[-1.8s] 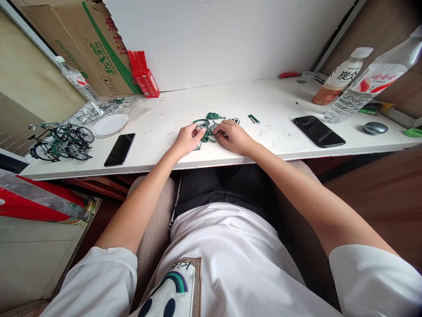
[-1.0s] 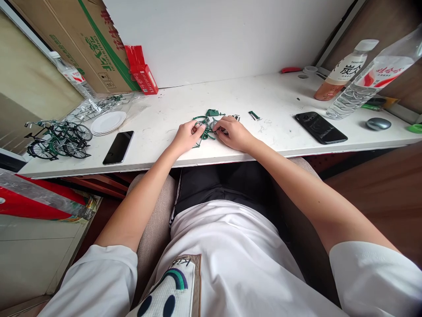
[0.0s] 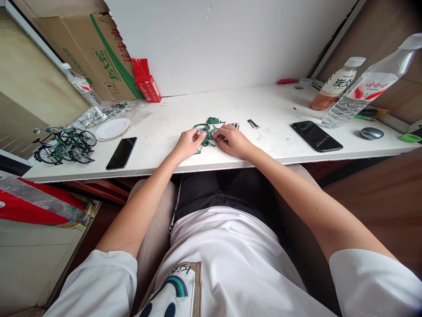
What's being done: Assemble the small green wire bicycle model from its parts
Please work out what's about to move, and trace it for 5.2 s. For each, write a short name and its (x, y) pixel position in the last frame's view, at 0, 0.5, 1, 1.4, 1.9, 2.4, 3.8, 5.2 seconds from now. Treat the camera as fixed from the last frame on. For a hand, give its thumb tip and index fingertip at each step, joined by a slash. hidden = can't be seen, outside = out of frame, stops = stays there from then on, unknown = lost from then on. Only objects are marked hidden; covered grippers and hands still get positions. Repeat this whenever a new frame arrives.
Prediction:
left hand: (207, 134)/(196, 141) (207, 134)/(196, 141) (207, 134)/(196, 140) (206, 134)/(196, 138) (206, 132)/(195, 135) (197, 124)/(188, 135) (199, 125)/(187, 135) (203, 123)/(187, 133)
right hand: (219, 140)/(214, 140) (219, 140)/(214, 140) (218, 140)/(214, 140) (218, 138)/(213, 139) (220, 134)/(216, 136) (223, 134)/(214, 133) (221, 135)/(213, 135) (217, 124)/(216, 132)

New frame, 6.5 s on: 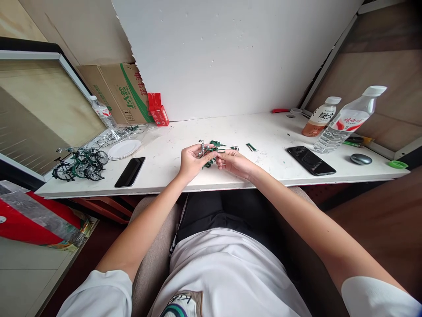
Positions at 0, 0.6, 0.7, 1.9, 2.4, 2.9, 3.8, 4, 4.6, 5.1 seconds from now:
left hand: (218, 154)/(212, 147) (220, 156)/(214, 149) (221, 156)/(215, 150) (200, 141)/(194, 139) (209, 155)/(206, 150) (211, 165)/(211, 159) (213, 167)/(213, 162) (212, 164)/(213, 158) (215, 159)/(214, 155) (219, 156)/(204, 155)
right hand: (216, 154)/(219, 161) (218, 157)/(216, 160) (218, 157)/(215, 159) (218, 160)/(216, 162) (219, 162)/(218, 165) (221, 162)/(221, 165) (214, 154)/(214, 158) (216, 151)/(217, 156) (218, 149)/(220, 153) (218, 149)/(220, 152)

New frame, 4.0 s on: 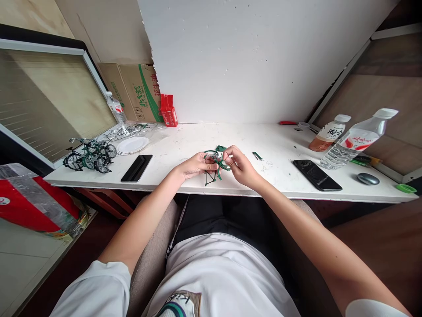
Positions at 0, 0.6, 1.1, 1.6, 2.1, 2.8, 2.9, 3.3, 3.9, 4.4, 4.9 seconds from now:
small green wire bicycle model: (215, 164) (217, 162) (220, 162) (222, 160) (222, 159) (224, 158) (223, 158) (221, 158) (220, 161) stops
left hand: (220, 168)/(220, 163) (222, 164)/(221, 159) (226, 161)/(211, 159) (225, 159)/(215, 153) (225, 157)/(210, 156) (224, 154)/(224, 151) (225, 155)/(226, 150) (234, 164)/(228, 149) (226, 157)/(224, 152) stops
right hand: (225, 156)/(225, 161) (226, 154)/(227, 159) (227, 154)/(228, 158) (228, 153)/(229, 156) (229, 153)/(229, 156) (233, 150)/(233, 154) (233, 151)/(232, 154) (230, 152)/(228, 155) (226, 157)/(226, 157) (225, 155)/(224, 157) (223, 157)/(222, 158)

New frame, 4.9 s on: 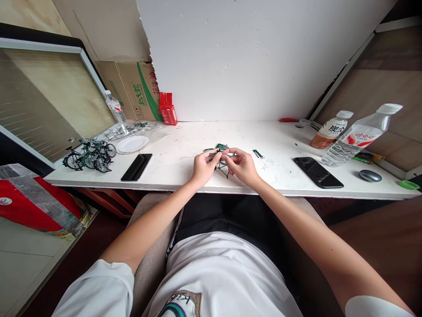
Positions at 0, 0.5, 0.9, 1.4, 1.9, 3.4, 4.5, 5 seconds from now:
thin silver screwdriver: (230, 154) (247, 145) (256, 142) (245, 148) (242, 150) hidden hidden hidden
left hand: (224, 153)/(221, 149) (227, 151)/(224, 156) (230, 165)/(227, 168) (213, 148)/(210, 151) (229, 163)/(226, 162) (230, 166)/(226, 163) (229, 163)/(224, 163) (227, 162)/(224, 161)
right hand: (223, 156)/(222, 156) (238, 145)/(238, 145) (247, 138)/(248, 142) (237, 146)/(238, 149) (232, 147)/(232, 150) (226, 161)/(226, 163) (226, 161)/(226, 163) (227, 164)/(225, 162)

